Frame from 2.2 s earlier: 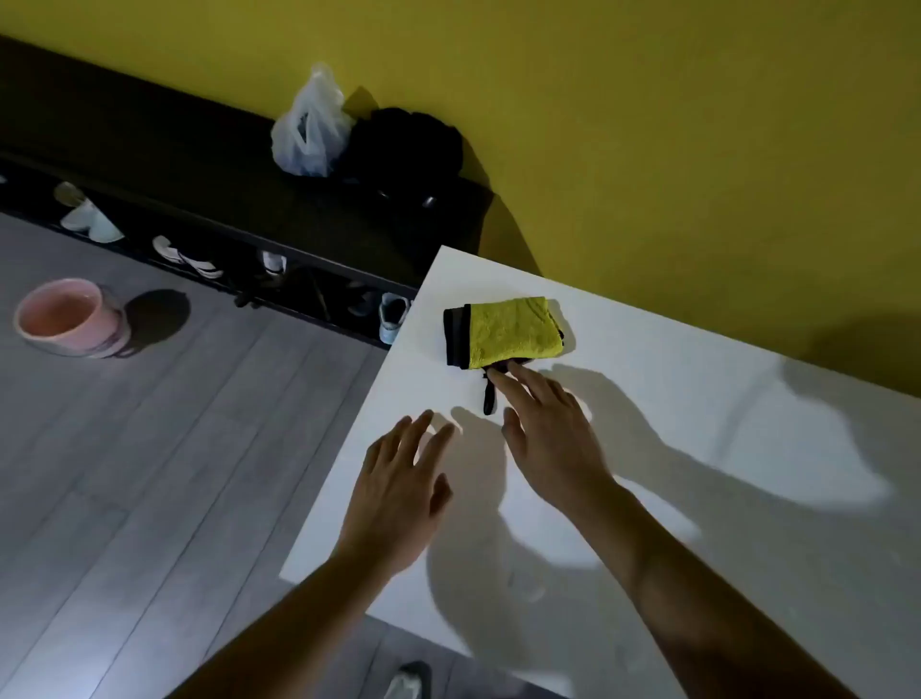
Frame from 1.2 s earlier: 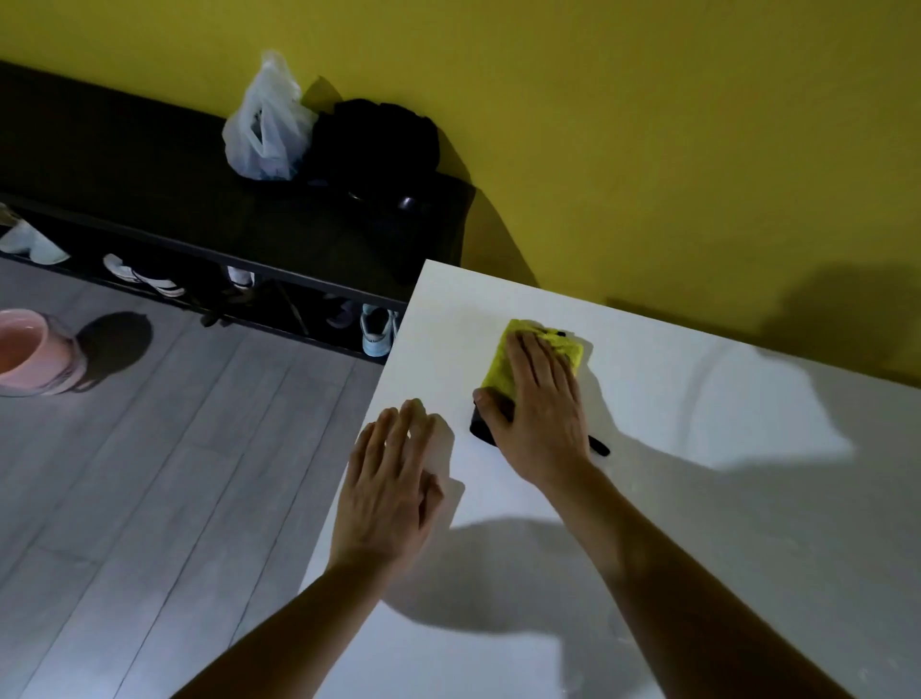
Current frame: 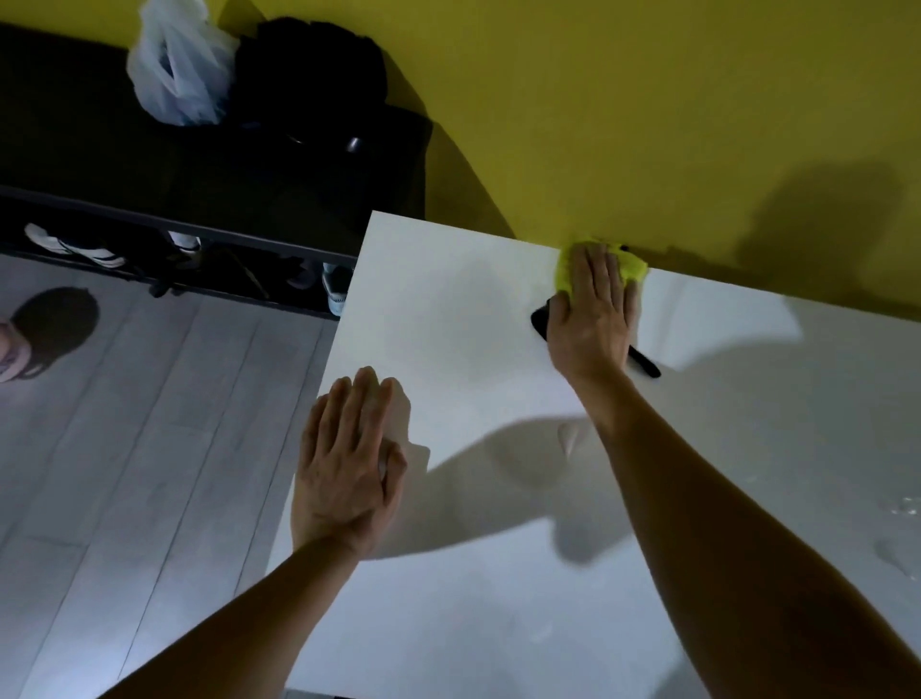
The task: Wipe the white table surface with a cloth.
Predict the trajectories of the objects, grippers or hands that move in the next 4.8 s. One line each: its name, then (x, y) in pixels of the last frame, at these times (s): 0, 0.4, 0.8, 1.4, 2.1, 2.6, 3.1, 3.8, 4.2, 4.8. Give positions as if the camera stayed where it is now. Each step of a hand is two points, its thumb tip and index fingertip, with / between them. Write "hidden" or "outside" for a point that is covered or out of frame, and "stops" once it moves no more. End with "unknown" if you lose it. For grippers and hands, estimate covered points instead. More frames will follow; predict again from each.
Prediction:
yellow cloth with black trim: (594, 290) (365, 292) (656, 387) (404, 461) (336, 346) (351, 245) (322, 328) (286, 441) (238, 658) (387, 697)
left hand: (387, 441)/(379, 381) (385, 441)/(372, 385) (383, 444)/(375, 380) (325, 586)/(313, 513) (331, 586)/(320, 513) (330, 589)/(322, 513) (321, 579)/(317, 512) (282, 616)/(289, 570) outside/(153, 647) (269, 682)/(292, 628)
right hand: (565, 294)/(586, 252) (348, 322)/(341, 274) (641, 400)/(642, 355) (395, 493)/(380, 432) (332, 381)/(314, 342) (332, 260)/(354, 263) (308, 347)/(325, 348) (277, 457)/(295, 448) outside/(243, 652) outside/(374, 667)

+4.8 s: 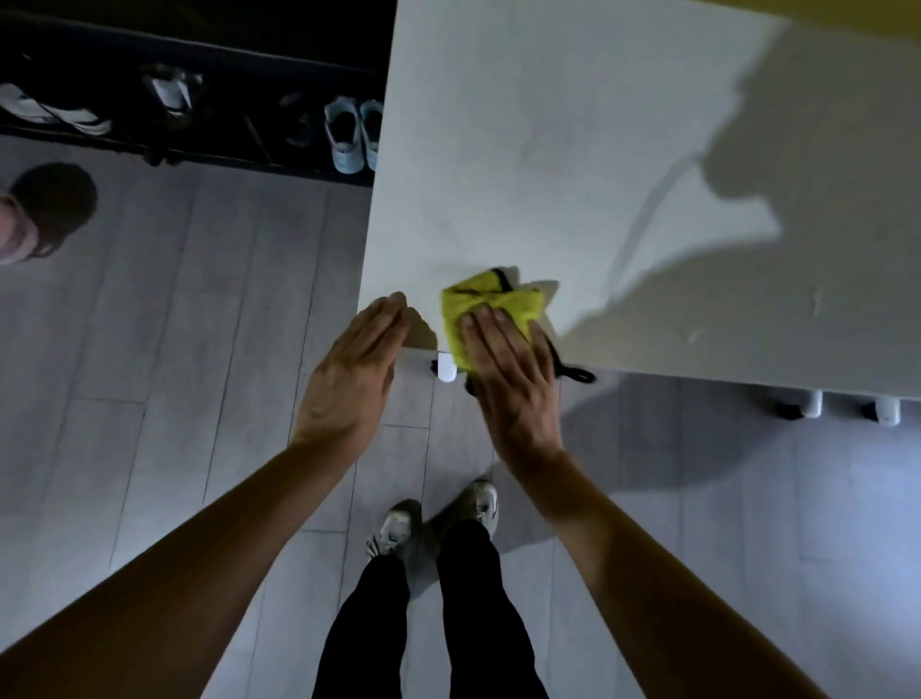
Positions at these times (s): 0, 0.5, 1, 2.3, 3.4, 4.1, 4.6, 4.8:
yellow cloth with black trim: (494, 323) (570, 339) (568, 339) (506, 147) (619, 221) (686, 325) (725, 358) (713, 356)
left hand: (384, 356)/(399, 308) (381, 356)/(395, 312) (406, 350)/(408, 311) (460, 247)/(442, 199) (450, 252)/(438, 205) (513, 282)/(525, 245) (511, 292)/(527, 248) (513, 292)/(528, 248)
right hand: (477, 365)/(475, 321) (548, 373)/(562, 333) (548, 376)/(564, 324) (486, 169)/(480, 122) (583, 245)/(596, 197) (647, 343)/(677, 291) (705, 392)/(733, 339) (674, 389)/(712, 335)

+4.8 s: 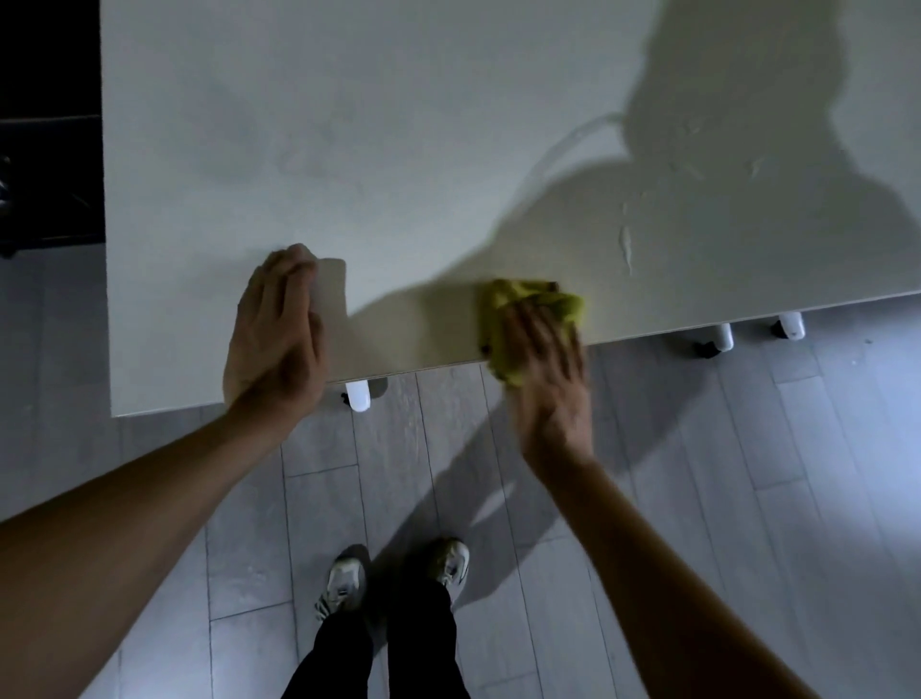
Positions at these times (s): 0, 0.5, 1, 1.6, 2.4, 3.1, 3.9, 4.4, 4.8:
yellow cloth with black trim: (530, 327) (563, 324) (522, 297) (537, 224) (565, 142) (500, 44) outside outside outside
left hand: (299, 313)/(301, 263) (297, 317)/(303, 265) (470, 284)/(453, 250) (465, 284)/(454, 225) (459, 271)/(454, 226) (373, 184)/(379, 140) (311, 96)/(309, 56) stops
right hand: (509, 370)/(516, 307) (549, 365)/(555, 307) (502, 325)/(508, 271) (507, 244)/(512, 190) (540, 156)/(547, 111) (472, 56)/(482, 14) outside outside outside

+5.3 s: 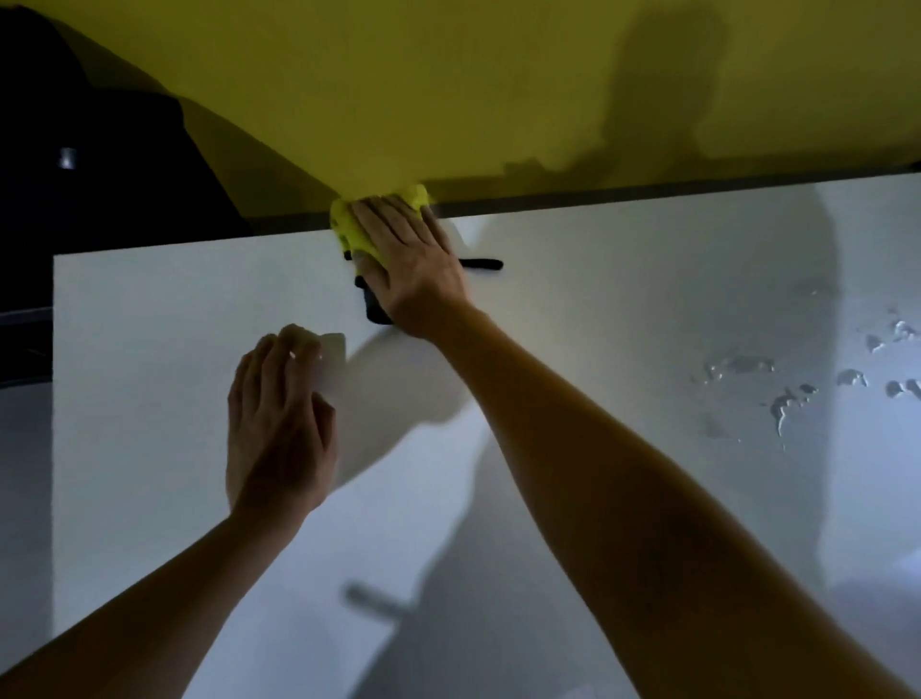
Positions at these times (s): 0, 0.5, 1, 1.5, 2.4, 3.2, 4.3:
yellow cloth with black trim: (389, 242) (694, 369) (602, 531) (761, 587) (807, 460) (658, 257) (668, 215)
left hand: (312, 395)/(302, 342) (310, 406)/(305, 352) (528, 521)/(516, 468) (563, 550)/(561, 495) (574, 480)/(570, 439) (576, 334)/(570, 291) (576, 334)/(571, 286)
right hand: (359, 256)/(363, 212) (681, 351)/(718, 332) (560, 545)/(592, 486) (738, 590)/(750, 546) (801, 444)/(830, 415) (638, 254)/(640, 216) (654, 188)/(648, 192)

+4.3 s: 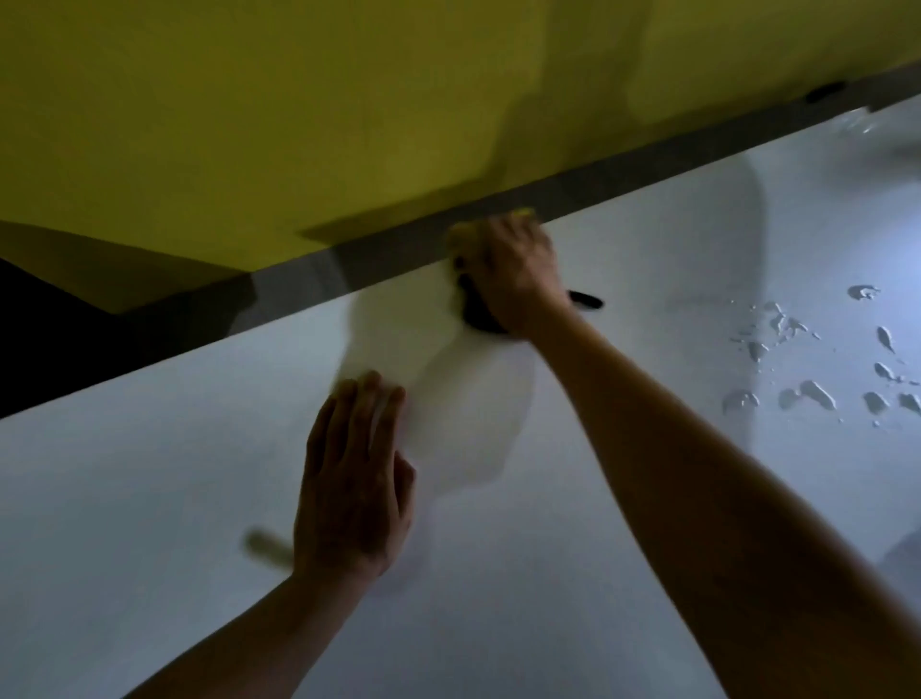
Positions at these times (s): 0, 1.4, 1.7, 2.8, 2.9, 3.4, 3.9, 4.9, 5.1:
yellow cloth with black trim: (497, 265) outside (805, 599) (642, 522) (654, 470) (863, 418) (909, 426) (815, 586) (912, 495)
left hand: (399, 446)/(388, 386) (545, 610)/(537, 544) (556, 604)/(547, 541) (559, 591)/(546, 539) (555, 594)/(548, 539) (633, 536)/(622, 484) (683, 511)/(668, 455) (680, 511)/(680, 455) (682, 510)/(678, 453)
right hand: (465, 243)/(472, 240) outside/(617, 667) (786, 594)/(800, 557) (619, 541)/(608, 483) (637, 482)/(627, 429) (842, 405)/(867, 376) (884, 416)/(908, 383) (810, 582)/(870, 595) outside

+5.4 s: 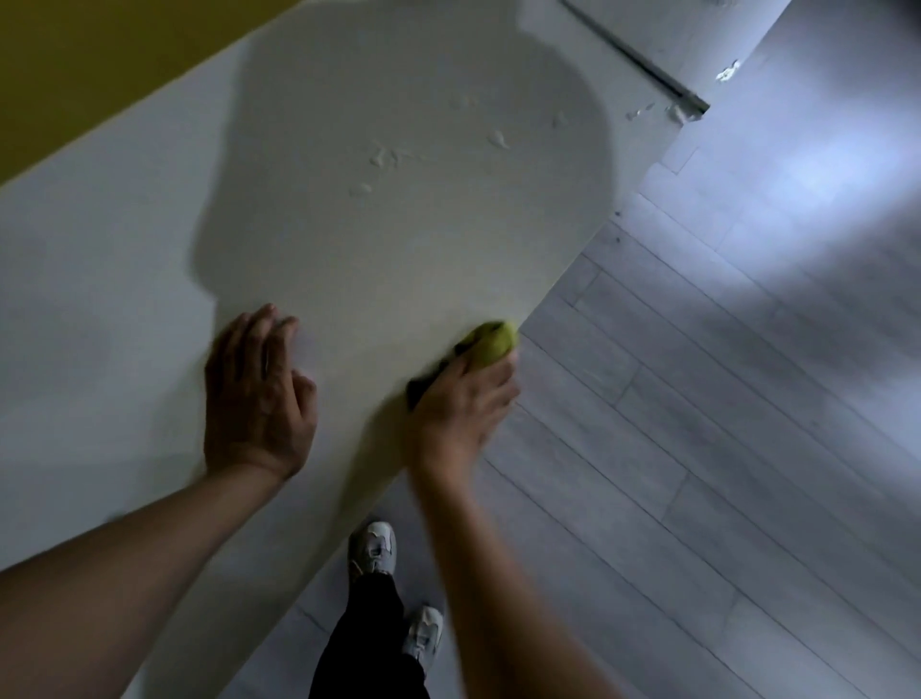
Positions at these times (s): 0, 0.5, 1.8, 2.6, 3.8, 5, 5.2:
yellow cloth with black trim: (472, 360) (527, 291) (553, 208) (311, 125) (158, 103) (386, 154) (420, 197)
left hand: (293, 370)/(282, 319) (294, 369)/(284, 317) (293, 364)/(284, 321) (239, 350)/(228, 311) (95, 304)/(42, 272) (96, 310)/(54, 270) (105, 310)/(64, 270)
right hand: (469, 356)/(514, 350) (531, 287)/(563, 289) (531, 198)/(559, 171) (276, 128)/(287, 86) (107, 90)/(137, 102) (363, 164)/(372, 125) (395, 205)/(422, 163)

